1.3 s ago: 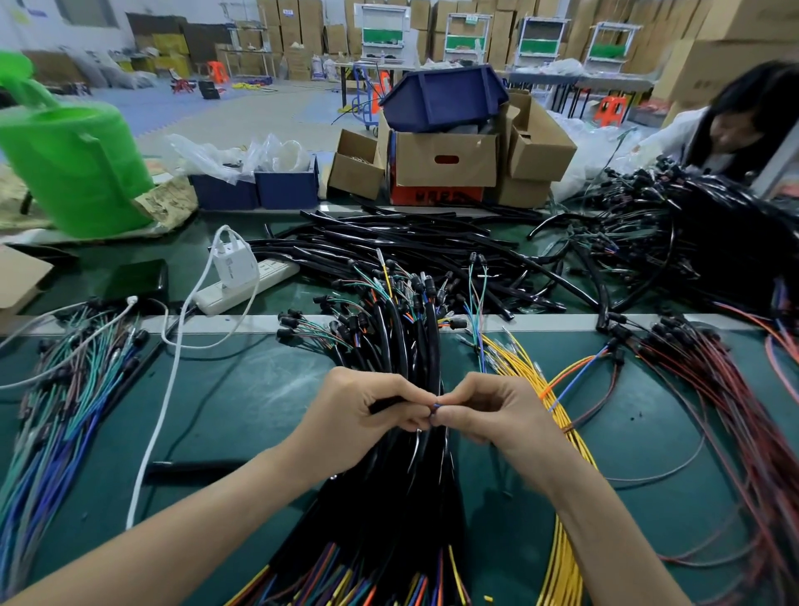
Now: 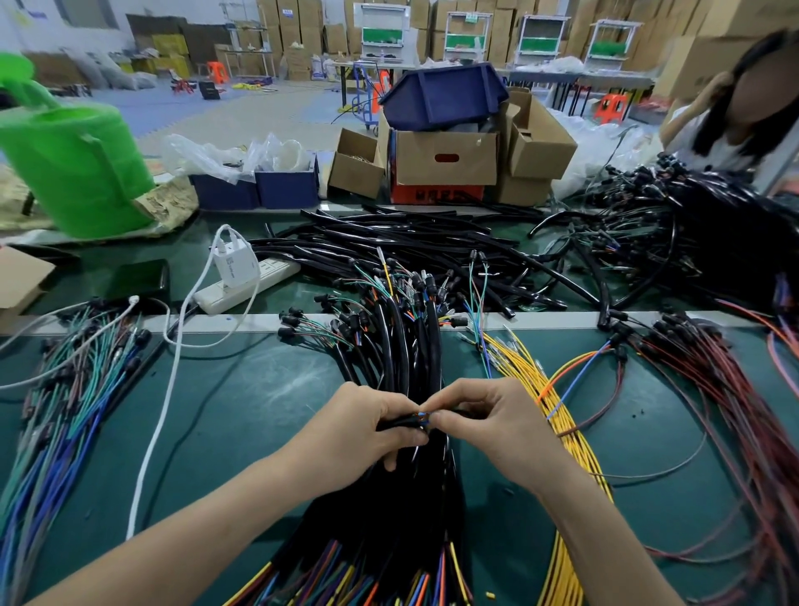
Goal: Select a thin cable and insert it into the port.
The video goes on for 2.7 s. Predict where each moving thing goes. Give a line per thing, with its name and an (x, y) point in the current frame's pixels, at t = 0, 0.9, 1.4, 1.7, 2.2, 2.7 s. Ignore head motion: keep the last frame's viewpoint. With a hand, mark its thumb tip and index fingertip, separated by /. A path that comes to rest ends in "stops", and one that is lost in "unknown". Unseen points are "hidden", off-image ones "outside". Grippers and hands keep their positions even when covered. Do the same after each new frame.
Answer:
black plastic cable sleeve: (397, 422) (427, 425) (422, 381) (266, 460) (223, 439) (227, 443)
bunch of orange, blue and red wires with black connectors: (566, 380) (552, 393) (541, 359) (494, 353) (457, 320) (420, 347)
left hand: (428, 434)/(434, 430) (444, 428)/(441, 432) (437, 384)/(433, 389) (429, 362)/(416, 386) (402, 325)/(376, 354) (404, 363)/(383, 383)
right hand: (426, 419)/(418, 412) (441, 408)/(433, 403) (418, 347)/(416, 334) (439, 327)/(428, 321) (441, 293)/(434, 300) (363, 397)/(372, 292)

